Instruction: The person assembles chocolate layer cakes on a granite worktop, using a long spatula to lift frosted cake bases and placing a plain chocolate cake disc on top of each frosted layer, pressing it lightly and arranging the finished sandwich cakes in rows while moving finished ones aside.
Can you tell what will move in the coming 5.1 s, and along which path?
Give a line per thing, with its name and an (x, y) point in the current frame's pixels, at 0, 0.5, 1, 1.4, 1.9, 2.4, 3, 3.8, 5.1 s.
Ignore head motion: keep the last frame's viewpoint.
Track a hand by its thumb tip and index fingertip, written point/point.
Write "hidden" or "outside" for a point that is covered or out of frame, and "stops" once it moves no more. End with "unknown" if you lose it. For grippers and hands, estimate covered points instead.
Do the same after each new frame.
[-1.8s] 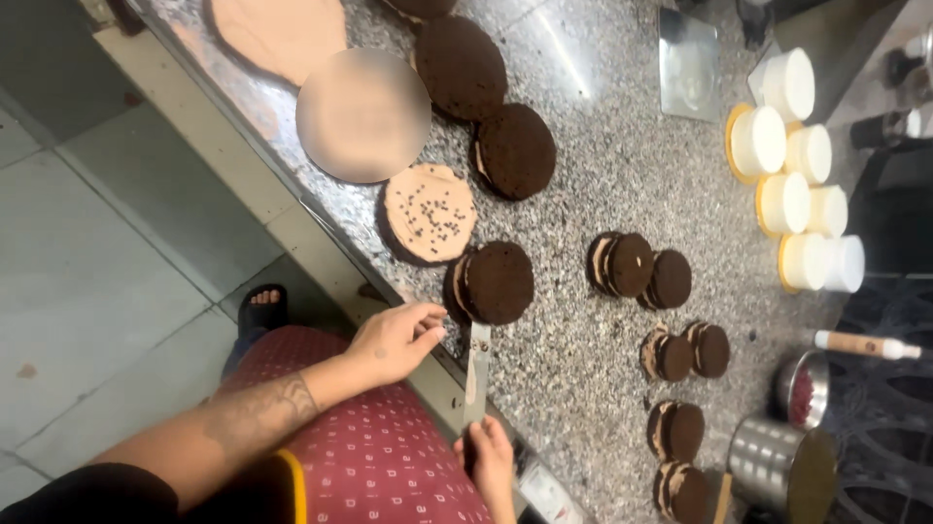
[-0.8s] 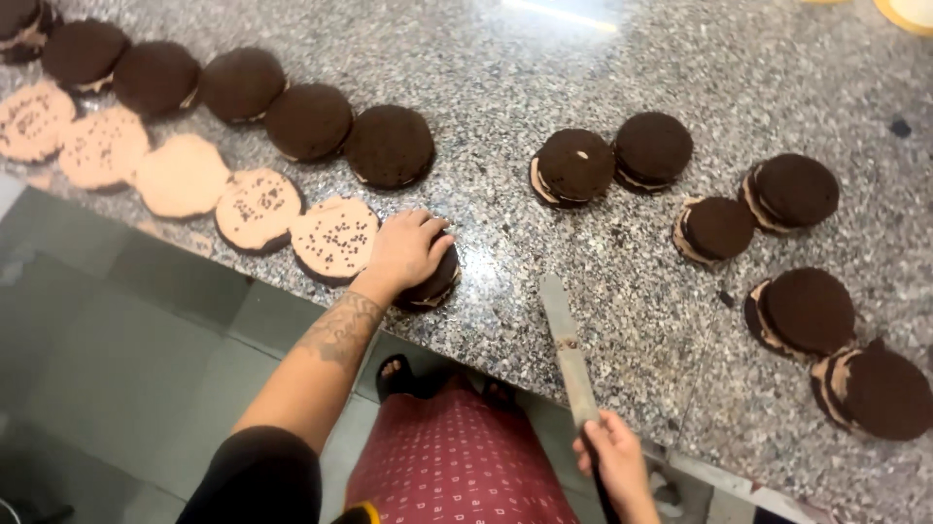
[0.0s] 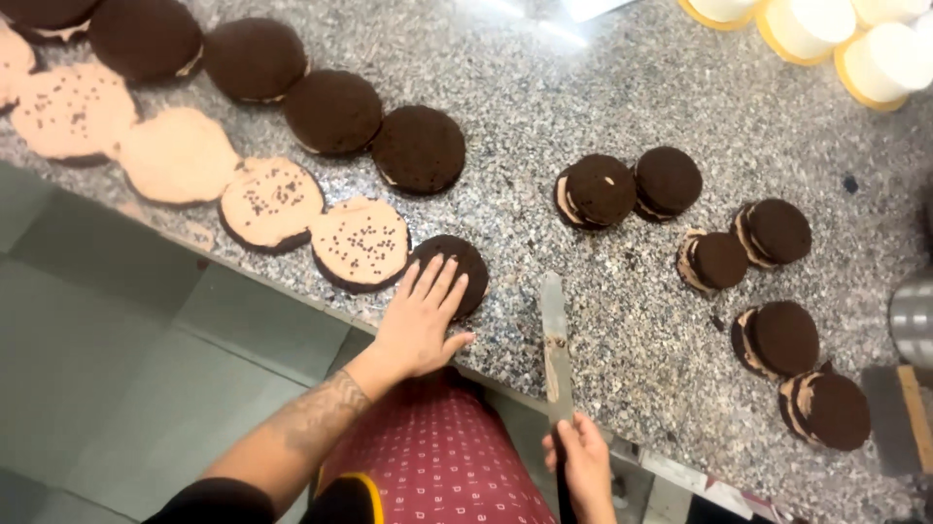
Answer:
long metal spatula: (558, 378) (535, 368) (551, 369) (549, 370) (507, 382) (631, 337) (455, 276) (559, 366) (583, 399)
small chocolate layer cake: (450, 274) (434, 278) (455, 280) (456, 280) (453, 277) (477, 289) (477, 289) (454, 271) (452, 284)
left hand: (472, 337)/(460, 275) (471, 323)/(468, 294) (470, 324)/(460, 275) (485, 349)/(479, 286) (479, 345)/(479, 286) (377, 334)/(380, 306) (281, 347)/(282, 331) (402, 273)/(415, 281) (343, 326)/(320, 286)
right hand: (564, 424)/(557, 415) (542, 411)/(538, 402) (556, 409)/(550, 400) (557, 418)/(556, 404) (513, 446)/(518, 409) (652, 409)/(653, 376) (512, 246)/(486, 247) (603, 429)/(597, 418) (606, 482)/(609, 449)

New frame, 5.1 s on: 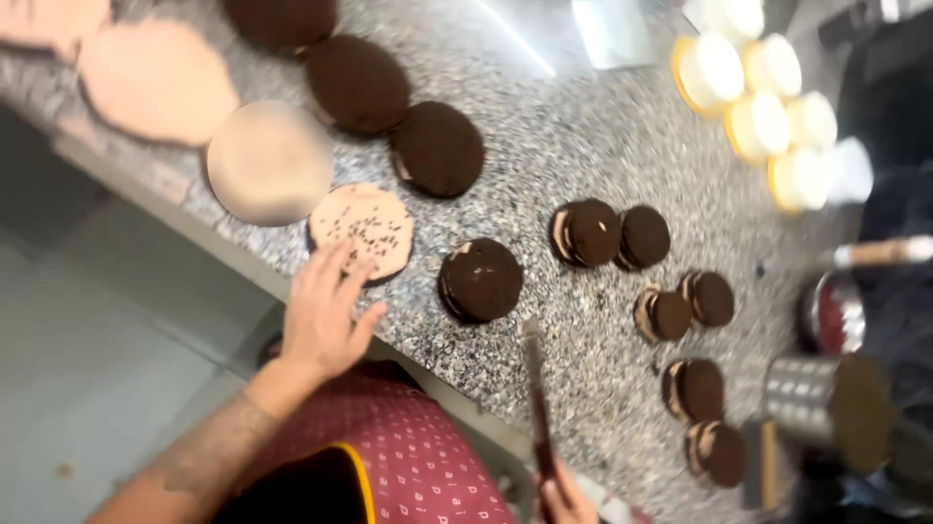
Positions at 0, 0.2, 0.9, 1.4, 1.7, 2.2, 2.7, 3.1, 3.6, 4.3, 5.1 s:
long metal spatula: (539, 408) (575, 322) (570, 349) (567, 366) (562, 393) (553, 438) (544, 484) (535, 428) (532, 385) (529, 416) hidden
small chocolate layer cake: (481, 279) (481, 279) (481, 279) (481, 279) (481, 279) (481, 279) (481, 279) (481, 279) (481, 279) (491, 269) (521, 328)
left hand: (386, 309)/(370, 265) (289, 286)/(265, 246) (49, 318)/(3, 305) (269, 268)/(257, 243) (463, 367)/(471, 349) (529, 502)/(524, 489) (502, 493)/(490, 476) (431, 481)/(422, 465) (471, 414)/(474, 393) (463, 350)/(494, 304) (411, 348)/(413, 315)
right hand: (548, 483)/(554, 455) (592, 389)/(592, 358) (536, 294)/(531, 267) (545, 410)/(550, 395) (508, 493)/(537, 487) outside outside (559, 491)/(563, 456) (541, 455)/(545, 425) (489, 468)/(507, 450) unknown

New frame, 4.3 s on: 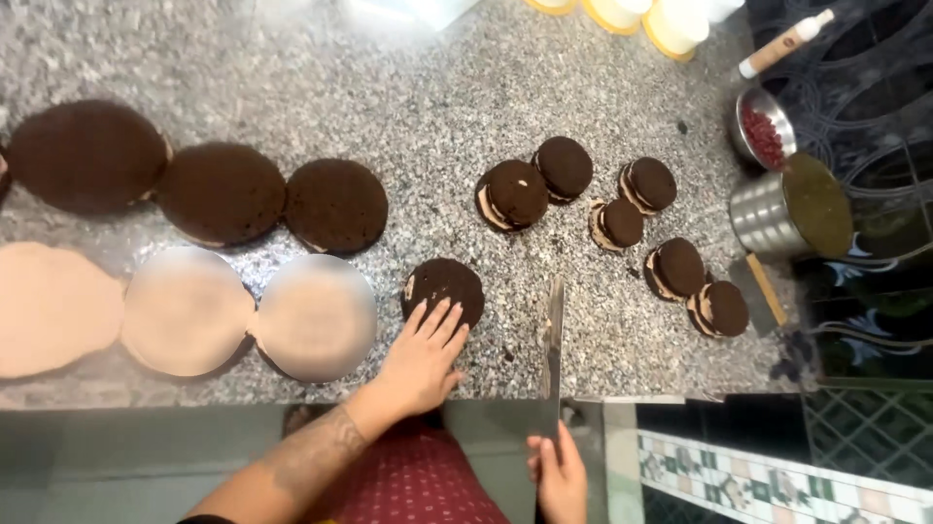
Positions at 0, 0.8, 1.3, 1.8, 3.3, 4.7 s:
long metal spatula: (553, 378) hidden hidden (549, 349) (585, 397) (455, 331)
small chocolate layer cake: (443, 294) (441, 202) stops
wide chocolate sandwich cake: (335, 207) (335, 207) (335, 207) (335, 207) (335, 207) (394, 250)
left hand: (461, 377)/(463, 323) (419, 400)/(404, 374) unknown

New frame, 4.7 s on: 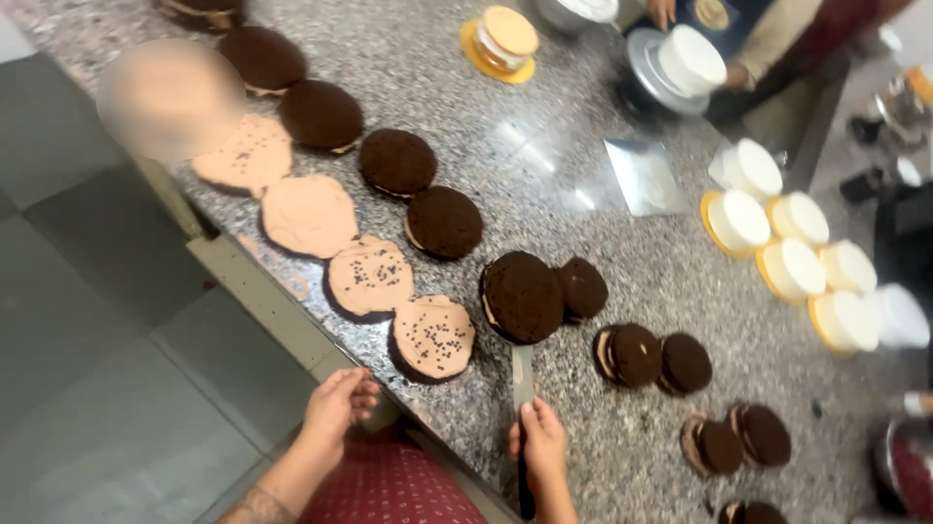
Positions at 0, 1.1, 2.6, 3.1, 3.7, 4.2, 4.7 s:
long metal spatula: (523, 386) (512, 505) (500, 461) (585, 425) (549, 468) (557, 460) (511, 446)
wide chocolate sandwich cake: (520, 297) (543, 407) (461, 361) (414, 353) (476, 348) (479, 360) (485, 365)
left hand: (356, 371)/(367, 376) (481, 415)/(482, 426) (437, 370)/(449, 356) (382, 349)/(388, 340) (434, 335)/(427, 327) (423, 360)/(399, 329) (466, 413)/(460, 344)
right hand: (526, 406)/(523, 397) outside (510, 496)/(512, 476) (570, 493)/(569, 480) outside/(540, 517) (551, 523)/(547, 508) (515, 511)/(513, 494)

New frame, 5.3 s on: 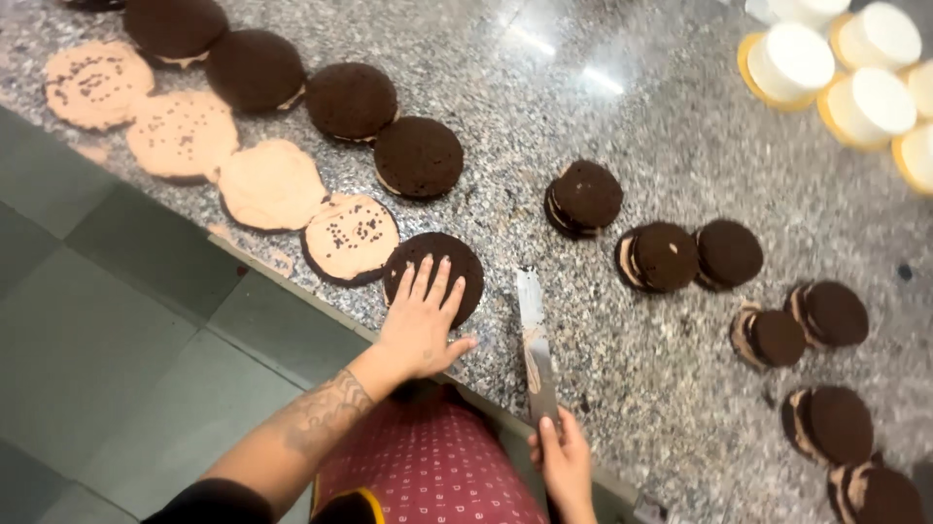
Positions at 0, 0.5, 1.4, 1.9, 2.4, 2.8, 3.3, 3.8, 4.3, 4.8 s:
long metal spatula: (536, 361) (518, 366) (533, 336) (559, 320) (477, 385) (497, 388) (547, 427) (687, 441) (653, 362) (633, 291)
wide chocolate sandwich cake: (434, 278) (449, 280) (442, 264) (433, 268) (439, 264) (476, 292) (537, 321) (549, 326) (540, 316) (559, 328)
left hand: (473, 346)/(459, 277) (469, 316)/(470, 266) (476, 327)/(464, 267) (472, 356)/(470, 299) (447, 311)/(448, 250) (501, 332)/(498, 278) (568, 363)/(565, 318) (573, 349)/(574, 303) (575, 373)/(572, 317) (588, 387)/(589, 325)
right hand: (544, 421)/(545, 407) (528, 428)/(530, 412) (539, 393)/(540, 378) (563, 379)/(568, 367) (478, 424)/(478, 415) (500, 424)/(503, 408) (562, 487)/(559, 469) (668, 490)/(669, 475) (648, 428)/(655, 409) (712, 313)/(687, 298)

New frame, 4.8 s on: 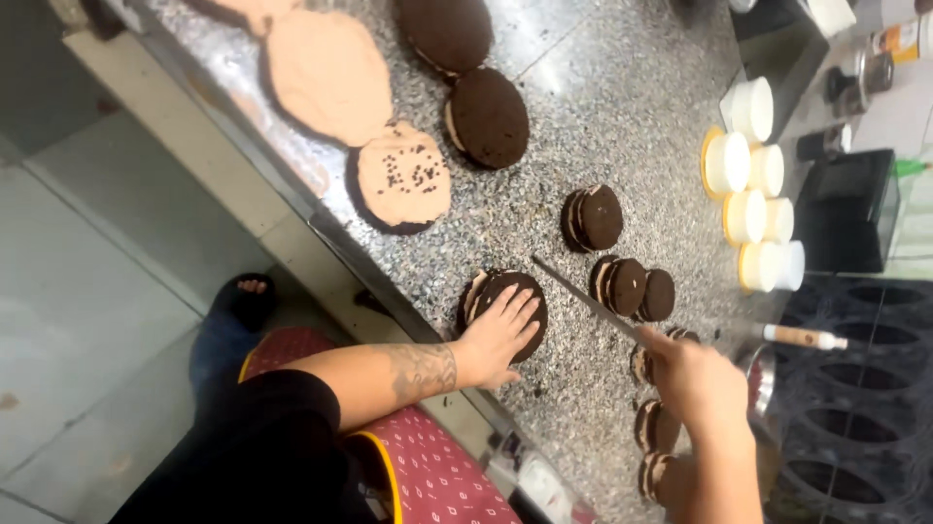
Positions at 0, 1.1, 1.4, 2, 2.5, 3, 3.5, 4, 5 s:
long metal spatula: (595, 306) (552, 430) (461, 507) (520, 476) (493, 434) (495, 452) (493, 449) (506, 434) (498, 416)
wide chocolate sandwich cake: (504, 316) (508, 319) (523, 329) (525, 338) (526, 324) (527, 341) (518, 340) (516, 329) (512, 324)
left hand: (516, 381)/(534, 321) (524, 375)/(537, 322) (528, 378)/(547, 330) (541, 372)/(557, 325) (538, 364)/(551, 308) (537, 353)/(548, 300) (540, 366)/(561, 328) (540, 357)/(562, 326) (523, 349)/(544, 305)
right hand: (662, 351)/(640, 328) (505, 467)/(537, 460) outside (500, 519)/(490, 514) (477, 475)/(467, 475) (474, 494)/(461, 496) (476, 489)/(464, 486) (491, 472)/(479, 470) (485, 452)/(474, 450)

